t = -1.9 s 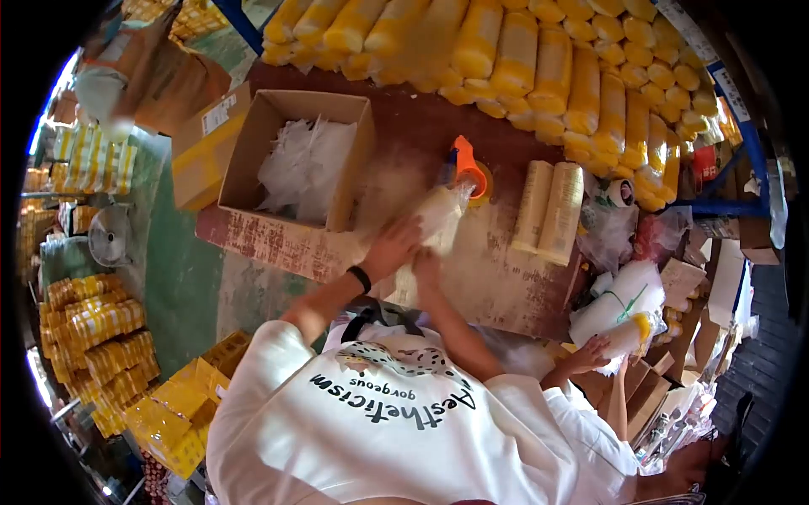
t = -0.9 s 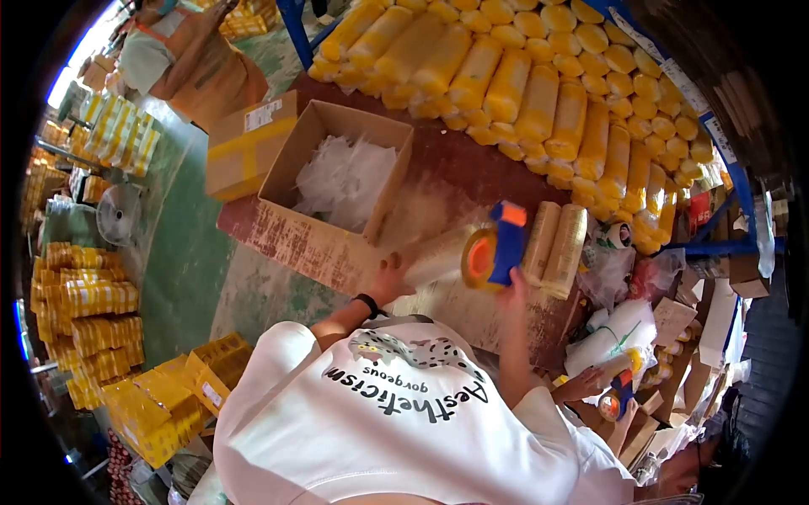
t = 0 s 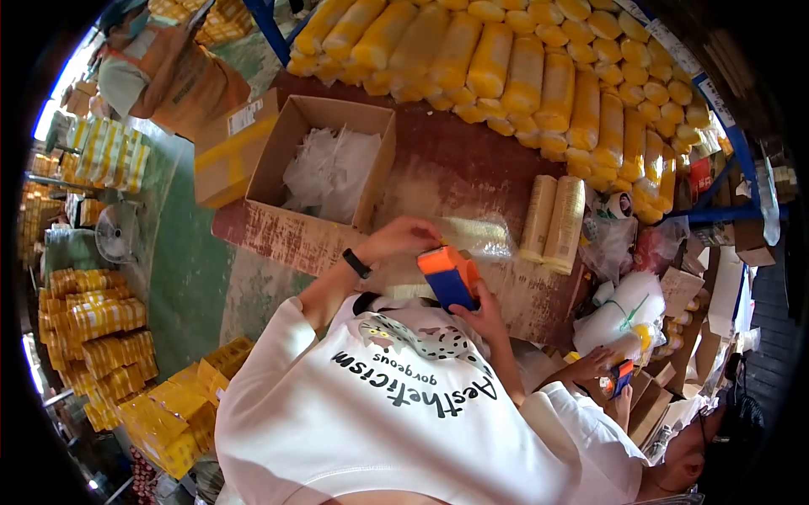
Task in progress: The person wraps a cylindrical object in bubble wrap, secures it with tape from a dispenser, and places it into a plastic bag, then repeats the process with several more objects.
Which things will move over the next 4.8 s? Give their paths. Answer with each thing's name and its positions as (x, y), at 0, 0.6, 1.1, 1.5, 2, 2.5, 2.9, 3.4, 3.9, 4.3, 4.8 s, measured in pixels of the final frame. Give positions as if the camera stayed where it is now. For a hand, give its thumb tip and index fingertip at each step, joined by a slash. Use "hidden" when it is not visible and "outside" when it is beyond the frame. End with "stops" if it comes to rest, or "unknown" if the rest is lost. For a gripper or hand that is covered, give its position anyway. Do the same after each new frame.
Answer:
orange and blue tape dispenser: (450, 278) (459, 271) (431, 275) (424, 290) (428, 288) (433, 249) (421, 259) (417, 270) (435, 264) stops
left hand: (435, 242)/(441, 240) (457, 165)/(451, 160) (424, 203)/(423, 200) (424, 225)/(424, 216) (403, 258)/(420, 227) (420, 230)/(423, 204) (416, 233)/(427, 208) (420, 227)/(431, 218) (410, 224)/(426, 215) stops
right hand: (450, 307)/(466, 287) (453, 290)/(459, 288) (424, 295)/(431, 297) (418, 312)/(425, 309) (424, 308)/(427, 309) (442, 265)/(441, 267) (427, 280)/(429, 280) (410, 304)/(420, 291) (486, 243)/(486, 234) (469, 234)/(465, 218) (504, 244)/(499, 236)

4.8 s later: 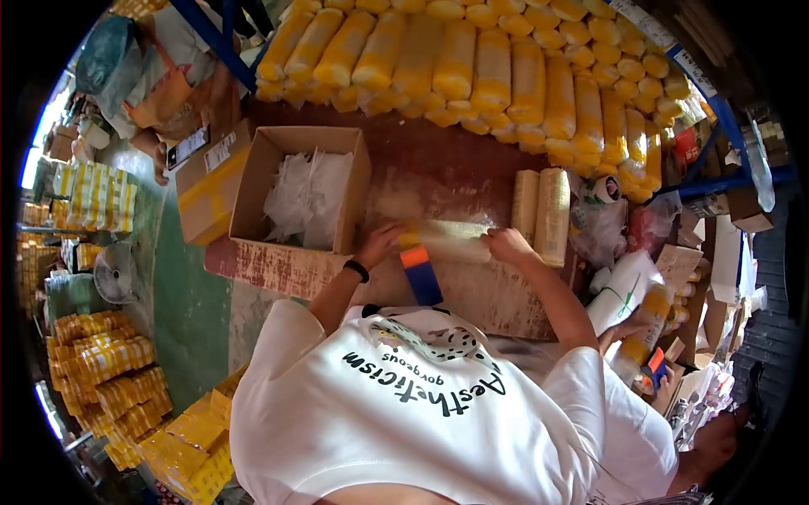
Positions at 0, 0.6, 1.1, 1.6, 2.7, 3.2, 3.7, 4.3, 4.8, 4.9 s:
bubble-wrapped cream roll: (445, 239) (448, 239) (443, 241) (446, 239) (463, 224) (463, 227) (461, 217) (458, 228) (432, 213) (432, 212)
orange and blue tape dispenser: (421, 275) (418, 275) (404, 292) (400, 282) (442, 286) (464, 299) (445, 265) (477, 277) (422, 244) (420, 244)
left hand: (395, 242)/(406, 229) (393, 250)/(404, 242) (391, 250)/(404, 243) (417, 244)/(419, 224) (451, 245)/(444, 207) (452, 243)/(445, 206) (447, 226)/(440, 192) (443, 252)/(436, 232) (409, 271)/(401, 234) (414, 268)/(401, 230)
right hand: (491, 247)/(484, 239) (429, 281)/(439, 272) (408, 301)/(413, 308) (402, 282)/(408, 301) (430, 283)/(445, 285) (444, 301)/(453, 312) (432, 258)/(445, 272) (458, 282)/(484, 285) (410, 249)/(436, 259) (411, 249)/(437, 260)

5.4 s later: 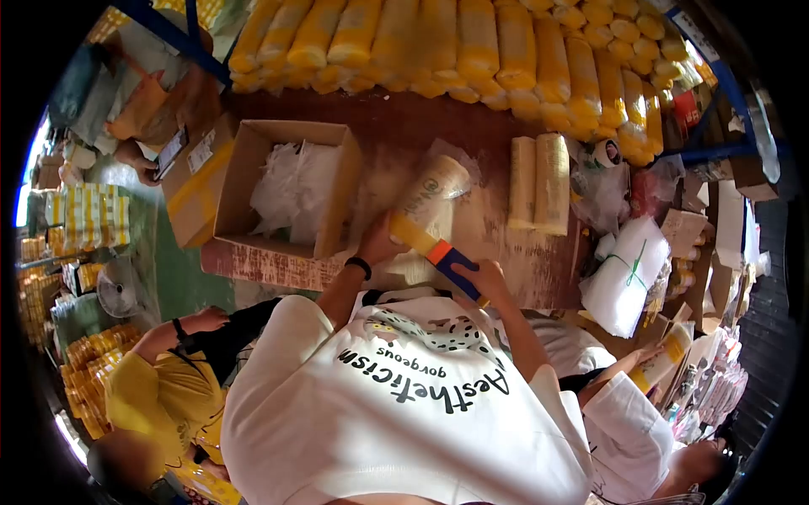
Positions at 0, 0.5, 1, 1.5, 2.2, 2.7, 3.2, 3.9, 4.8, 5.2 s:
bubble-wrapped cream roll: (430, 199) (437, 194) (426, 172) (424, 169) (418, 166) (445, 195) (454, 202) (468, 212) (441, 228) (405, 248)
orange and blue tape dispenser: (456, 270) (440, 260) (416, 236) (419, 246) (436, 239) hidden hidden (510, 266) stops
left hand: (410, 246)/(395, 209) (417, 239)/(402, 197) (415, 194)/(394, 157) (417, 190)/(396, 164) (417, 189)/(397, 161) (439, 244)/(432, 211) (430, 249)/(420, 217) (438, 277)/(409, 228) (414, 235)/(414, 229) (362, 270)/(361, 268)
right hand: (451, 266)/(467, 274) (433, 252)/(452, 262) (410, 227)/(429, 245) (414, 240)/(432, 255) (435, 232)/(452, 245) (423, 236)/(421, 223) (335, 258)/(329, 249) (455, 225)/(449, 213) (470, 236)/(469, 232) (425, 232)/(422, 217)

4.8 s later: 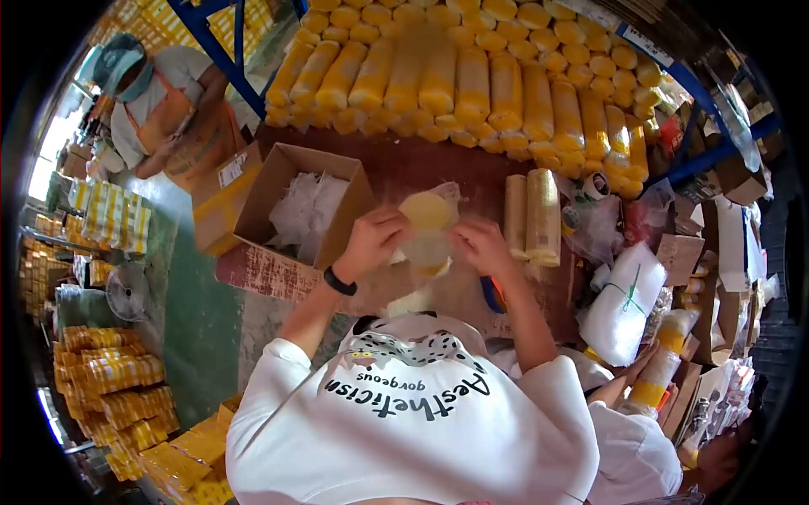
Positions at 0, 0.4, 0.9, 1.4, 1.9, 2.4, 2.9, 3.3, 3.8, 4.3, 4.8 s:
bubble-wrapped cream roll: (429, 230) (401, 261) (396, 267) (423, 263) (430, 250) (431, 252) (423, 254) (427, 251) (427, 259) (417, 270) (413, 246)
left hand: (405, 234)/(405, 228) (362, 282)/(362, 280) (356, 273)/(359, 277) (378, 255)/(380, 258) (419, 269)/(423, 259) (417, 272)/(417, 267) (398, 253)/(395, 251) (390, 230)/(387, 222) (423, 259)/(421, 239) (399, 237)/(398, 240) (406, 232)/(408, 230)
right hand: (454, 239)/(453, 235) (418, 243)/(416, 230) (429, 270)/(419, 240) (463, 283)/(460, 260) (454, 269)/(451, 251) (450, 274)/(448, 267) (443, 251)/(447, 249) (436, 233)/(443, 232) (440, 248)/(447, 255) (421, 255)/(436, 260) (412, 261)/(410, 243)

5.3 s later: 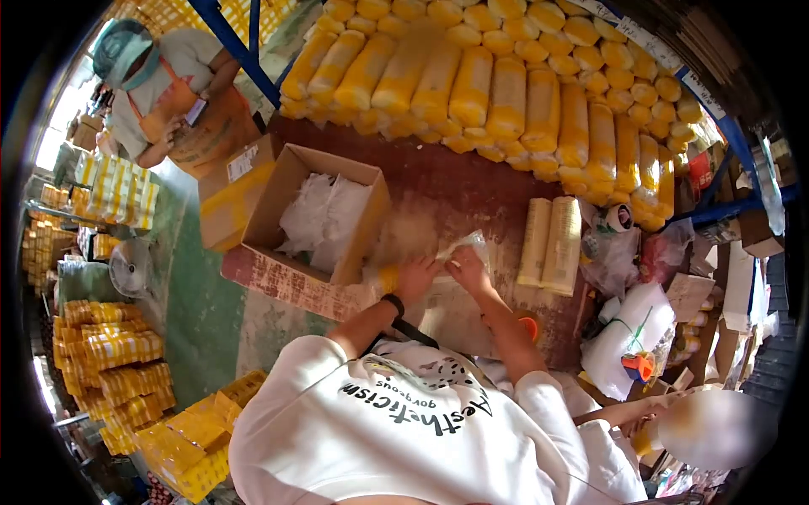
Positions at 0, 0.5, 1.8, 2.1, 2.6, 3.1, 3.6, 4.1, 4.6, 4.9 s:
bubble-wrapped cream roll: (430, 265) (431, 279) (428, 287) (430, 279) (430, 279) (430, 279) (430, 279) (430, 279) (434, 277) (436, 261)
orange and blue tape dispenser: (526, 328) (526, 328) (508, 332) (486, 344) (467, 364) (467, 349) (507, 350) (490, 332) (465, 328) (432, 310)
left hand: (432, 274)/(436, 261) (420, 296)/(425, 274) (442, 307)/(459, 296) (462, 303)/(471, 292) (442, 336)/(450, 329) (429, 317)/(434, 316) (467, 241)/(465, 243) (451, 262)/(460, 250) (418, 295)/(433, 265) (429, 283)/(436, 244)
right hand: (447, 267)/(448, 258) (470, 280)/(461, 274) (500, 334)/(520, 325) (480, 347)/(501, 341) (458, 362)/(482, 346) (445, 367)/(462, 349) (454, 341)/(455, 340) (449, 336)/(449, 338) (459, 335)/(457, 336) (444, 330)/(446, 335)

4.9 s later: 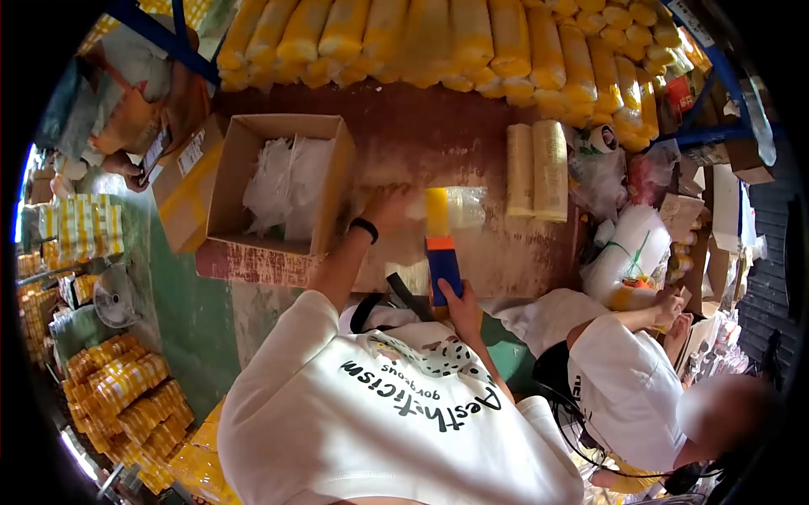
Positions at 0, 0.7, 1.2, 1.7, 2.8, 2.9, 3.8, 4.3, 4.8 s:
bubble-wrapped cream roll: (420, 206) (432, 189) (423, 170) (429, 173) (422, 157) (419, 150) (438, 177) (431, 185) (418, 189)
orange and blue tape dispenser: (444, 271) (457, 237) (445, 171) (461, 228) (454, 213) (449, 196) (447, 216) (451, 229) (460, 215)
left hand: (415, 231)/(415, 188) (410, 215)/(414, 176) (413, 197)/(408, 154) (415, 192)/(415, 160) (410, 179)/(412, 138) (408, 174)/(409, 133) (415, 211)/(413, 163) (411, 214)/(413, 163) (409, 215)/(408, 173)
right hand: (444, 280)/(446, 284) (457, 237)/(461, 249) (442, 167)/(452, 184) (460, 228)/(469, 241) (454, 205)/(462, 219) (450, 179)/(458, 193) (437, 196)/(438, 197) (453, 205)/(456, 210) (451, 209)/(462, 208)

